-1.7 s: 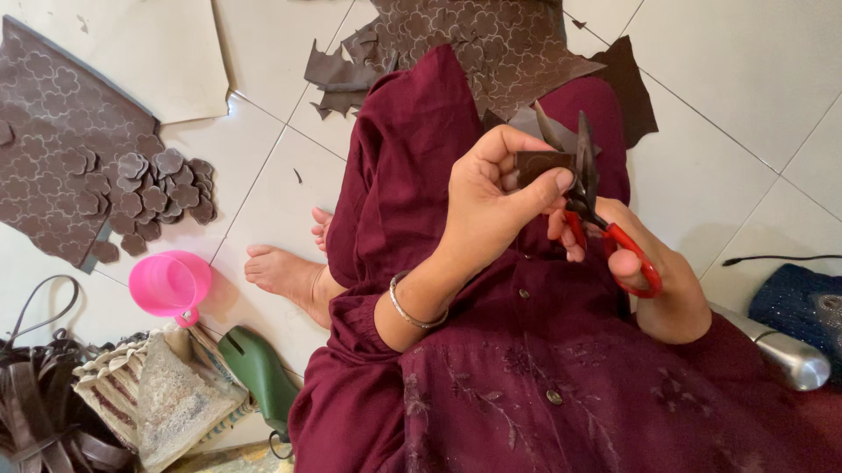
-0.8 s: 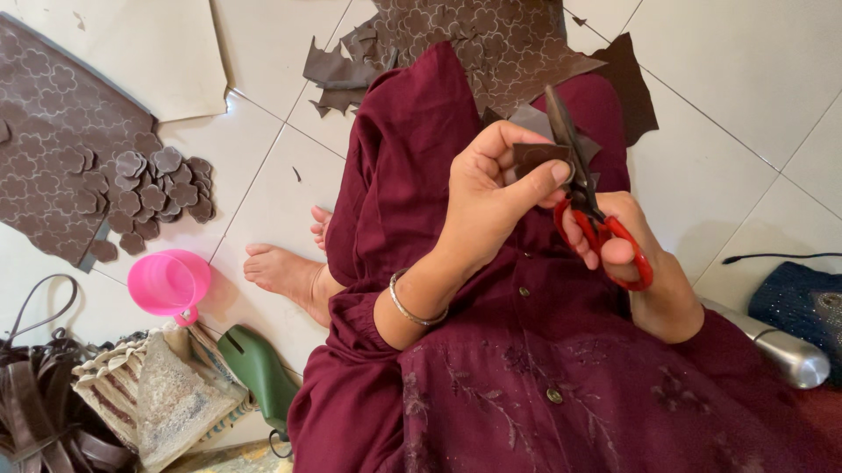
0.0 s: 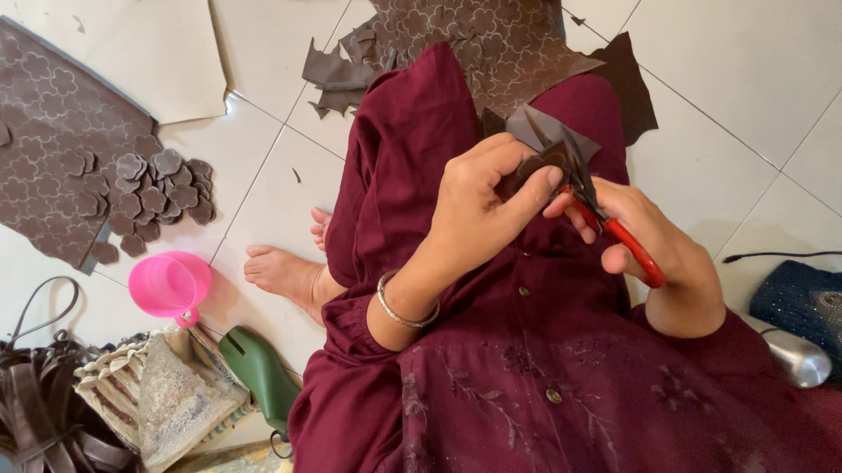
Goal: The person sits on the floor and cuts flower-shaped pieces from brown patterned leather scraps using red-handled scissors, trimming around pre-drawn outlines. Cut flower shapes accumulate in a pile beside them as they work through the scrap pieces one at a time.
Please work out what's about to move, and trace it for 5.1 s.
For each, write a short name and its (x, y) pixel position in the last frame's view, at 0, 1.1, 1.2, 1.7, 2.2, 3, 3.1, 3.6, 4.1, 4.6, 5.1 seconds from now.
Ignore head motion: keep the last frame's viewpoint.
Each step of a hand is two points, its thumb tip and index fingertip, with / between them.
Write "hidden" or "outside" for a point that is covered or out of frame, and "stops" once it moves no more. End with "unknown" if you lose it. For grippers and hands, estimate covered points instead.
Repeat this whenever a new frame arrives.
right hand: (621, 263)/(558, 213) (629, 261)/(570, 237) (628, 267)/(570, 239) (636, 259)/(588, 232) (629, 267)/(570, 224) (639, 267)/(591, 233) (637, 269)/(580, 230) (630, 265)/(588, 234) (627, 258)/(576, 235) (627, 250)/(558, 227) (628, 251)/(577, 235)

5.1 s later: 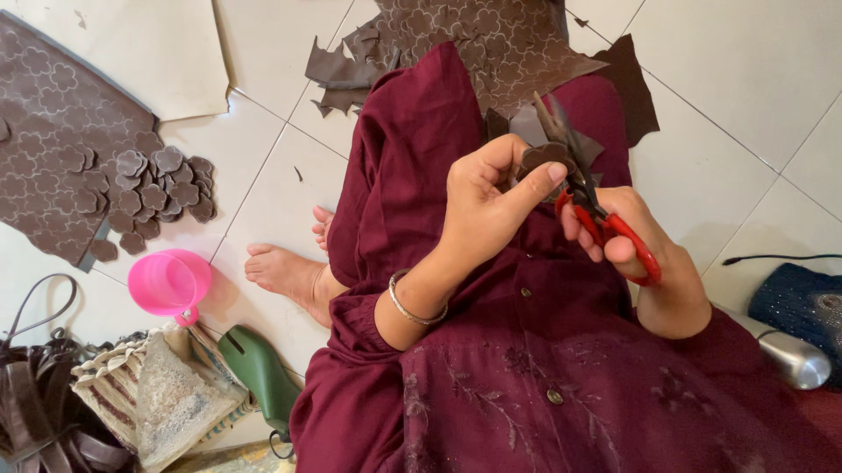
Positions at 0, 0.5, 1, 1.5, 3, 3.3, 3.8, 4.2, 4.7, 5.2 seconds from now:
red-handled scissors: (587, 201) (602, 172) (628, 160) (679, 139) (594, 148) (591, 143) (570, 174) (575, 183) (578, 190) (579, 191)
brown leather flower piece: (546, 162) (540, 148) (429, 93) hidden hidden hidden hidden hidden hidden hidden
brown leather flower piece: hidden hidden hidden hidden (543, 152) (536, 135) (540, 132) (539, 142) stops
brown leather scrap with flower outlines: (496, 122) (496, 122) (496, 122) (496, 122) (571, 151) (559, 135) (581, 147) stops
left hand: (555, 169)/(538, 182) (545, 156)/(544, 154) (427, 90)/(428, 86) (182, 118)/(132, 104) (553, 145)/(550, 135) (542, 119)/(540, 123) (551, 135)/(540, 128) (553, 152)/(547, 143) (554, 157)/(545, 136) (553, 155)/(541, 131)
right hand: (632, 252)/(579, 235) (626, 229)/(559, 193) (616, 194)/(585, 178) (655, 161)/(634, 169) (562, 165)/(568, 156) (566, 160)/(562, 155) (572, 209)/(542, 187) (588, 226)/(541, 199) (603, 235)/(557, 214) (606, 240)/(559, 217)

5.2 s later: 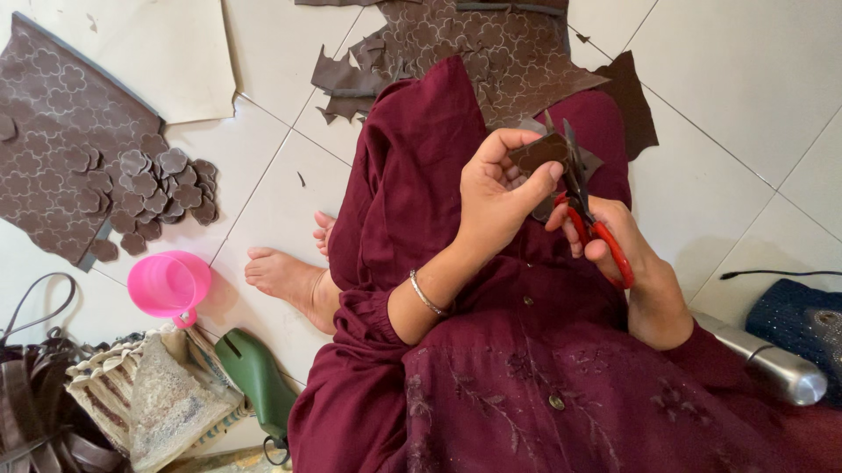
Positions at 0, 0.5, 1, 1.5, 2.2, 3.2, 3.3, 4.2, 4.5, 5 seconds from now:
red-handled scissors: (579, 202) (575, 203) (574, 206) (575, 207) (594, 193) (591, 218) stops
brown leather flower piece: (539, 156) (542, 160) (542, 162) (543, 165) (544, 164) (548, 172) stops
brown leather scrap with flower outlines: (587, 162) (587, 161) (587, 161) (587, 162) hidden (522, 142) stops
left hand: (554, 167)/(542, 143) (555, 169)/(543, 145) (556, 170)/(540, 151) (557, 169)/(541, 148) (554, 170)/(553, 167) (558, 182)/(550, 186) (558, 182)/(548, 186) (555, 178)/(540, 189) (561, 176)/(553, 181) (559, 177)/(548, 182)
right hand: (605, 252)/(558, 228) (603, 250)/(554, 232) (601, 247)/(547, 234) (605, 249)/(557, 237) (616, 244)/(563, 206) (626, 270)/(578, 244) (629, 270)/(583, 246) (622, 269)/(573, 245) (615, 264)/(560, 241) (613, 266)/(579, 249)

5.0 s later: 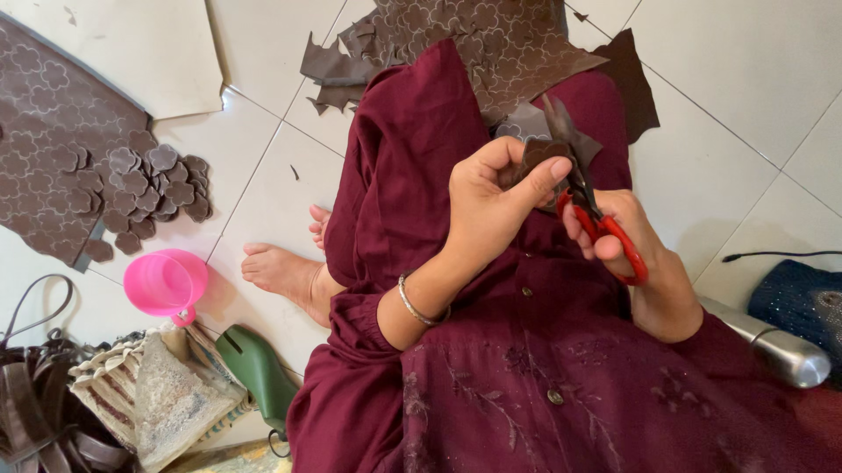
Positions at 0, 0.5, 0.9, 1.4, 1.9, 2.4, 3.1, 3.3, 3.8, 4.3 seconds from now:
red-handled scissors: (587, 201) (591, 199) (587, 204) (589, 213) (588, 209) (584, 209) (587, 200) (603, 178) (603, 153) (569, 172)
brown leather flower piece: (545, 158) (536, 157) (533, 173) (539, 177) (539, 176) (538, 174) (527, 175) (522, 160) (524, 133) (527, 125)
left hand: (557, 164)/(546, 169) (548, 167)/(545, 155) (548, 180)/(538, 183) (554, 184)/(545, 192) (554, 182)/(545, 187) (557, 180)/(545, 184) (544, 180)/(532, 182) (541, 167)/(533, 160) (522, 131)/(519, 124) (525, 129)/(521, 110)
right hand: (614, 254)/(579, 236) (617, 255)/(560, 207) (617, 264)/(563, 222) (642, 265)/(558, 230) (644, 267)/(582, 238) (633, 265)/(574, 240) (622, 261)/(603, 239) (630, 236)/(584, 213) (581, 187)/(568, 182) (574, 214)/(537, 184)

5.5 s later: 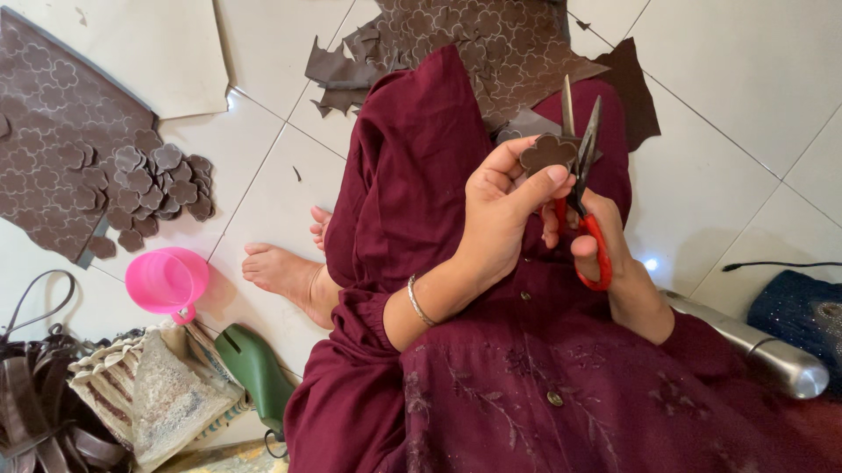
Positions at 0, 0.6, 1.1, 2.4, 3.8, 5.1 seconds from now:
red-handled scissors: (576, 194) (583, 194) (585, 193) (570, 200) (588, 176) (618, 164)
brown leather flower piece: (547, 155) (545, 150) (538, 151) (526, 156) (493, 127) hidden
brown leather scrap with flower outlines: (519, 142) (519, 142) (519, 142) (519, 142) (519, 142) (564, 115)
left hand: (555, 169)/(554, 145) (548, 167)/(548, 147) (546, 158)/(540, 143) (544, 160)/(529, 140) (501, 138)/(510, 107) (543, 118)/(538, 104)
right hand: (593, 251)/(543, 196) (610, 245)/(560, 221) (611, 248)/(572, 230) (603, 253)/(547, 228) (617, 217)/(555, 211) (613, 189)/(586, 192)

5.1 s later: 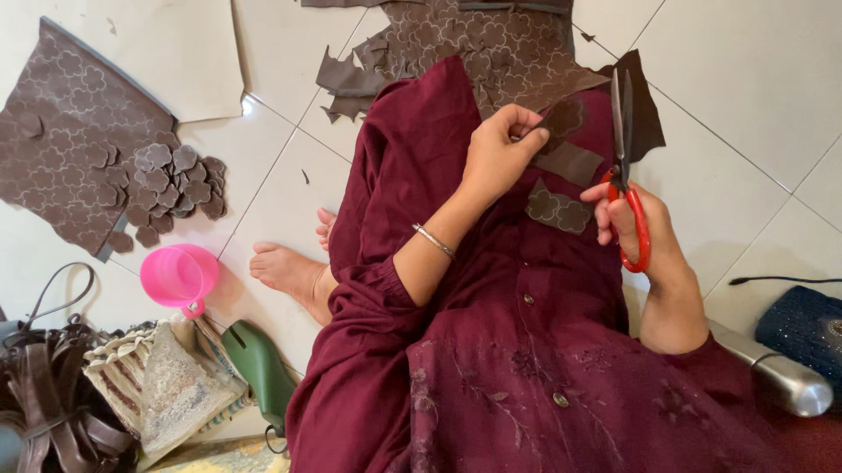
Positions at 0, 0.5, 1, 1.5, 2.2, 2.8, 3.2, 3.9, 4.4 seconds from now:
red-handled scissors: (621, 173) (597, 191) (578, 181) (577, 180) (579, 181) (587, 181) (586, 187) stops
brown leather scrap with flower outlines: (558, 124) (560, 102) (576, 112) (577, 113) (576, 114) (570, 118) (574, 125) (572, 131) (567, 130)
left hand: (547, 127)/(542, 113) (548, 117)/(547, 84) (565, 128)/(554, 75) (563, 130)/(553, 79) (562, 132)/(554, 78) (558, 139)/(554, 80) (560, 145)/(558, 85) stops
right hand: (615, 197)/(590, 200) (591, 213)/(569, 212) (578, 211)/(555, 200) (593, 211)/(558, 212) (596, 214)/(568, 221) (603, 209)/(583, 225) (615, 216)/(571, 225) (615, 213)/(595, 238) (615, 211)/(596, 237)

